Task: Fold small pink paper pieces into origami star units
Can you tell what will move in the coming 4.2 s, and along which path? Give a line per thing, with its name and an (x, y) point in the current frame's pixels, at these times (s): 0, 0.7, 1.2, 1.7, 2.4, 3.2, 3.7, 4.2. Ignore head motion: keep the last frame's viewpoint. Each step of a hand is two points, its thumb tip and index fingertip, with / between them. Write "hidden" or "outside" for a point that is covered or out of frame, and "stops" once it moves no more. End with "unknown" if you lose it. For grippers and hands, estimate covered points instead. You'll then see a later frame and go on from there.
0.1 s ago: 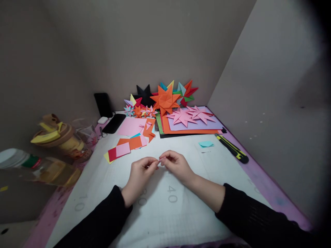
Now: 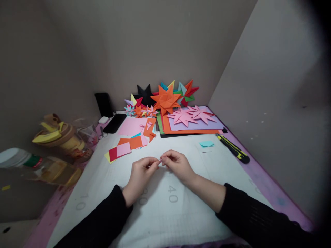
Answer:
left hand: (158, 162)/(159, 164) (155, 161)/(156, 165) (155, 160)/(157, 164) (156, 158)/(158, 157) (157, 161)/(157, 159) (158, 161)/(158, 159) (157, 160)/(159, 163) (159, 163)/(159, 169)
right hand: (162, 158)/(162, 159) (172, 149)/(170, 151) (165, 155)/(165, 159) (166, 157)/(163, 158) (164, 157)/(163, 150) (164, 159)/(162, 149) (163, 157)/(163, 155) (162, 158)/(165, 162)

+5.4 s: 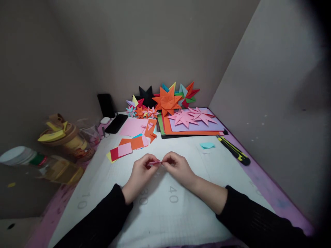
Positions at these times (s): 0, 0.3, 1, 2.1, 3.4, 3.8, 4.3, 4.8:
small pink folded paper piece: (156, 163) (154, 159) (156, 156) (155, 163) (158, 160) (157, 159) (153, 159) (157, 160)
left hand: (159, 163)/(158, 162) (158, 160)/(156, 160) (162, 161)/(157, 157) (153, 163)/(156, 163) (158, 158)/(160, 159) (159, 162)/(158, 158) (156, 158)/(156, 162) (158, 161)/(155, 150)
right hand: (164, 162)/(163, 163) (164, 162)/(162, 162) (164, 157)/(166, 159) (163, 161)/(163, 161) (164, 159)/(164, 160) (164, 159)/(166, 159) (163, 160)/(166, 156) (160, 164)/(162, 160)

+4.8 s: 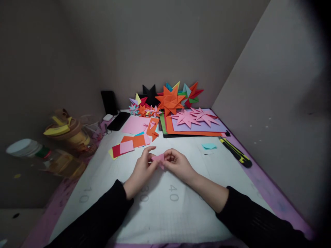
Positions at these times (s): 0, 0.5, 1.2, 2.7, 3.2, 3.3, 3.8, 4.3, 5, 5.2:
small pink folded paper piece: (159, 158) (166, 155) (167, 162) (166, 159) (165, 159) (165, 159) (166, 157) (168, 158) stops
left hand: (160, 159)/(157, 148) (162, 160)/(161, 165) (164, 164)/(162, 164) (164, 161)/(159, 162) (164, 161)/(158, 161) (164, 162)/(158, 161) (162, 161)/(157, 159) (163, 162)/(161, 160) stops
right hand: (162, 162)/(164, 158) (165, 160)/(167, 156) (170, 161)/(166, 164) (166, 160)/(165, 160) (166, 160)/(164, 160) (165, 160)/(163, 160) (164, 160)/(164, 161) (166, 160)/(165, 157) stops

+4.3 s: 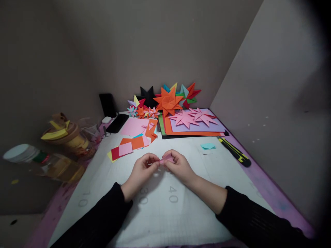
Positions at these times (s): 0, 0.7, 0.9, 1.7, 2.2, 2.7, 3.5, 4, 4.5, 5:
right hand: (164, 161)/(164, 159) (165, 163)/(164, 156) (165, 164)/(164, 155) (164, 162)/(163, 156) (165, 159)/(167, 154) (164, 159)/(167, 154) (164, 159)/(167, 155) (165, 158)/(169, 153) (165, 157)/(170, 152) (165, 156)/(172, 149)

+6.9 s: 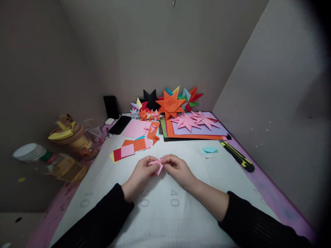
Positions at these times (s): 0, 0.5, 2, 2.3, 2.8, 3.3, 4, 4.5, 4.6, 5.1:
small pink folded paper piece: (158, 165) (159, 166) (165, 158) (165, 158) (165, 161) (163, 165) (163, 169) (163, 174) (164, 174) (163, 171)
left hand: (160, 166)/(159, 165) (158, 164)/(155, 162) (160, 162)/(155, 160) (163, 166)/(158, 158) (165, 165)/(162, 172) (163, 165)/(162, 166) (162, 165)/(162, 172) (162, 167)/(160, 173) (161, 166)/(159, 173) (161, 165)/(159, 169)
right hand: (165, 165)/(162, 165) (166, 166)/(162, 164) (167, 157)/(174, 157) (168, 157)/(175, 156) (164, 161)/(171, 158) (164, 165)/(169, 162) (165, 164)/(171, 159) (164, 167)/(167, 164) (165, 167)/(168, 163) (166, 164)/(167, 162)

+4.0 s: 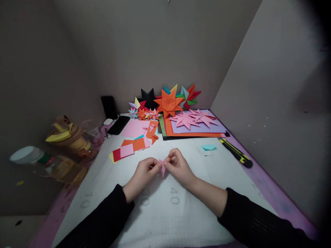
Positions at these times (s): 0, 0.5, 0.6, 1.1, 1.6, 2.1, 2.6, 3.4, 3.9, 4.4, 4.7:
small pink folded paper piece: (162, 168) (163, 173) (163, 173) (163, 170) (163, 163) (163, 163) (160, 159) (162, 163) (162, 165) (163, 166) (164, 168)
left hand: (161, 164)/(162, 171) (161, 166)/(159, 172) (160, 165)/(159, 172) (160, 164)/(158, 168) (157, 160)/(156, 160) (158, 159)/(157, 160) (155, 159)/(154, 158) (160, 162)/(161, 162) (161, 164)/(162, 165) (162, 165)/(163, 165) (163, 166)/(163, 168)
right hand: (164, 163)/(170, 158) (164, 166)/(167, 162) (164, 166)/(167, 162) (165, 163)/(166, 161) (167, 163)/(165, 156) (165, 158)/(163, 159) (164, 159)/(165, 158) (164, 161)/(163, 163) (164, 162)/(163, 166) stops

